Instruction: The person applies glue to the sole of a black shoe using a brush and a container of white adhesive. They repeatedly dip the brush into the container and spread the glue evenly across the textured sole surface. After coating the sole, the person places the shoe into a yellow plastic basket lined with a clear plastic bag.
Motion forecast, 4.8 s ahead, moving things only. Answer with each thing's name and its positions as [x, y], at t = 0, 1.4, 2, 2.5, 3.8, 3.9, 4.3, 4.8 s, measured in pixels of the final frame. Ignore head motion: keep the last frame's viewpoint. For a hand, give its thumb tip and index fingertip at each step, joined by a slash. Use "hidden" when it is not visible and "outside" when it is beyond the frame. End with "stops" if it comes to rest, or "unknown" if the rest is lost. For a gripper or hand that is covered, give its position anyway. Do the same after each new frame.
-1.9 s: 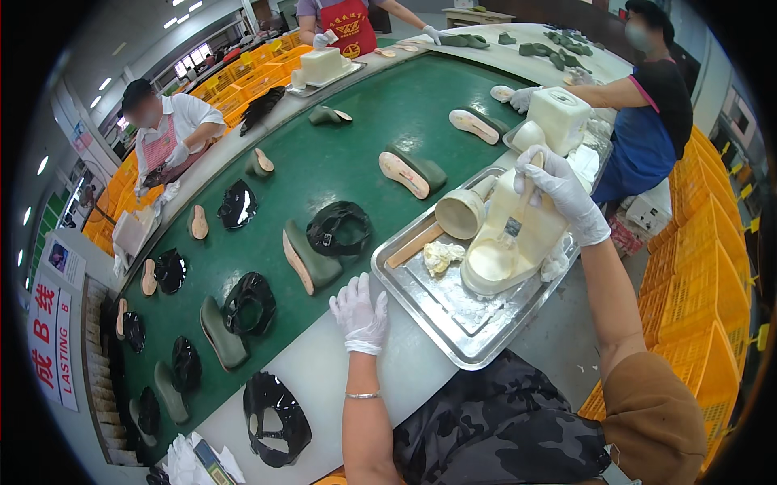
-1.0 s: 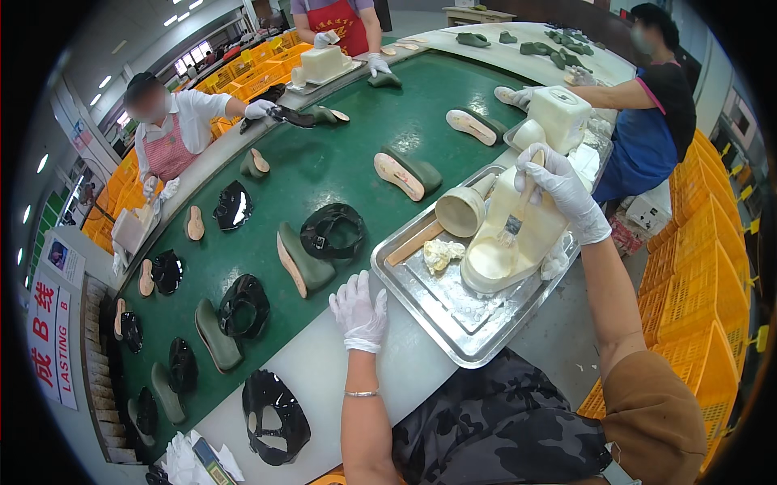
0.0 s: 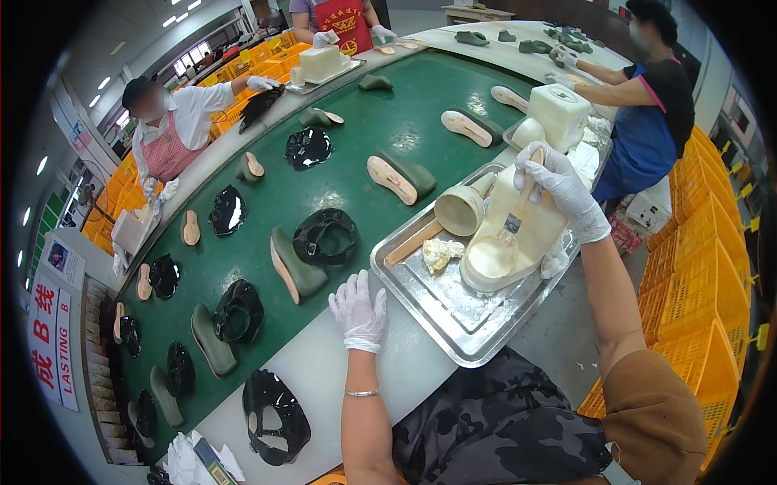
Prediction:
wooden-handled glue brush: hidden [520, 198] [523, 196] [523, 196] [517, 193] [520, 197] [499, 258] [525, 239]
glossy black shoe upper: [276, 416] [276, 416] [276, 416] [276, 416] [275, 418] [272, 416] [304, 386] [420, 354]
left hand: [382, 293]/[362, 273] [381, 295]/[362, 275] [381, 293]/[362, 273] [381, 293]/[362, 273] [258, 438]/[249, 406] [258, 436]/[251, 405] [290, 399]/[281, 379] [411, 361]/[418, 334]

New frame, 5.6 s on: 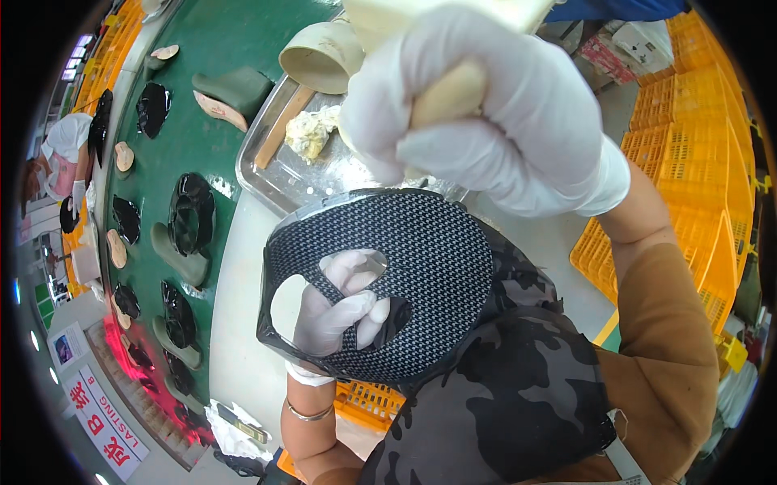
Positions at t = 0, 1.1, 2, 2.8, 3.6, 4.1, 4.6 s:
wooden-handled glue brush: [431, 112] [450, 153] [384, 197] [329, 242] [386, 366] [404, 308] [361, 248]
glossy black shoe upper: [379, 285] [335, 276] [282, 280] [266, 277] [266, 357] [258, 346] [237, 300]
left hand: [364, 301]/[376, 259] [340, 318]/[302, 277] [315, 299]/[280, 279] [266, 281]/[270, 269] [262, 304]/[274, 292] [245, 298]/[263, 282] [254, 291]/[260, 286]
right hand: [388, 159]/[388, 130] [534, 98]/[475, 77] [389, 133]/[379, 115] [325, 245]/[308, 205] [387, 343]/[375, 253] [395, 311]/[398, 253] [358, 246]/[351, 214]

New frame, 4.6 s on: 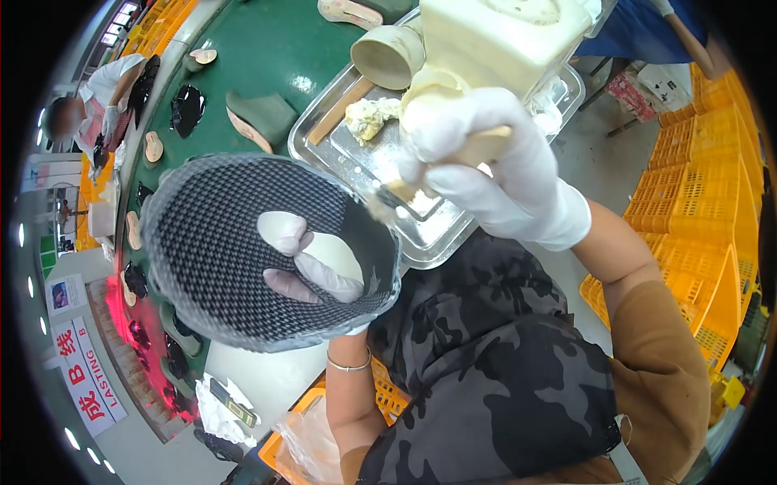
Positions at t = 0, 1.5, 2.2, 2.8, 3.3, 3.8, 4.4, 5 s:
wooden-handled glue brush: [431, 172] [466, 3] [487, 12] [463, 1] [451, 57] [463, 52] [475, 106] [481, 103]
glossy black shoe upper: [270, 251] [289, 80] [237, 155] stops
clear plastic bag: [308, 444] hidden [332, 464] [347, 446] [346, 438] [341, 441] [336, 409] [330, 415]
left hand: [288, 247]/[300, 236] [274, 80]/[259, 72] [317, 452]/[316, 441] [379, 433]/[365, 432] [371, 412]/[361, 405] [361, 406]/[350, 397] [319, 366]/[308, 353] [316, 377]/[304, 363]
right hand: [426, 175]/[431, 140] outside outside outside [469, 2]/[460, 3] outside [490, 61]/[490, 58] [499, 61]/[498, 55]

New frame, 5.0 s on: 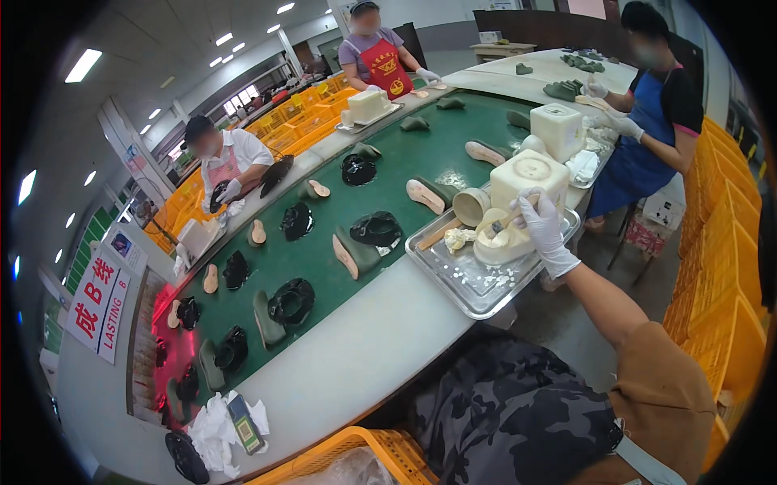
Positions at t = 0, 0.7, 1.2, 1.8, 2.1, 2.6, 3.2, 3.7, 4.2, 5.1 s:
wooden-handled glue brush: [512, 215] [509, 230] stops
clear plastic bag: [350, 468] outside outside outside outside outside [303, 480] stops
stack of glossy black shoe uppers: hidden outside outside outside outside [193, 470] [332, 346] [339, 343] [344, 348] [304, 392]
left hand: [350, 433]/[343, 421] [342, 451]/[333, 438] outside outside outside outside/[193, 482] [367, 396]/[319, 372] [310, 368]/[293, 352] [353, 391]/[335, 369] [295, 423]/[295, 406]
right hand: [522, 199]/[522, 197] [549, 203]/[555, 188] outside [394, 473]/[388, 475] outside outside [364, 327]/[357, 275] [384, 324]/[367, 305] [350, 310]/[342, 270] [317, 355]/[299, 348]

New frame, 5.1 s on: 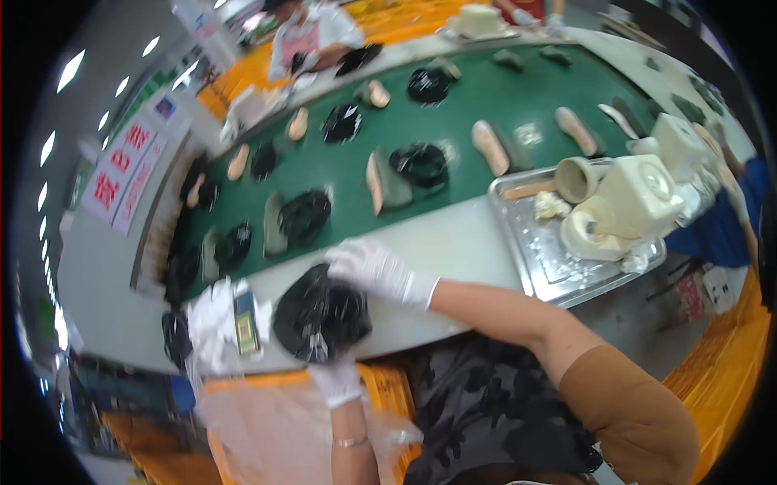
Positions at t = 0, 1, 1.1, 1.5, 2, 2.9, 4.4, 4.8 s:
wooden-handled glue brush: [608, 235] [608, 235] [608, 235] [608, 235] [608, 235] [608, 235] [634, 215] [635, 210]
glossy black shoe upper: hidden [345, 306] [353, 304] [353, 303] [471, 211] [479, 245] [529, 267] [548, 285]
left hand: [301, 344]/[307, 323] [333, 338]/[284, 336] [337, 337]/[290, 332] [334, 338]/[300, 334] [310, 358]/[282, 358] [460, 260]/[466, 242] [521, 271]/[532, 253] [545, 277]/[552, 275]
right hand: [351, 279]/[334, 267] [402, 315]/[403, 309] [412, 317]/[413, 310] [399, 339]/[395, 321] [515, 236]/[501, 230] [614, 282]/[616, 271] [635, 214]/[626, 208] [621, 194]/[625, 184]

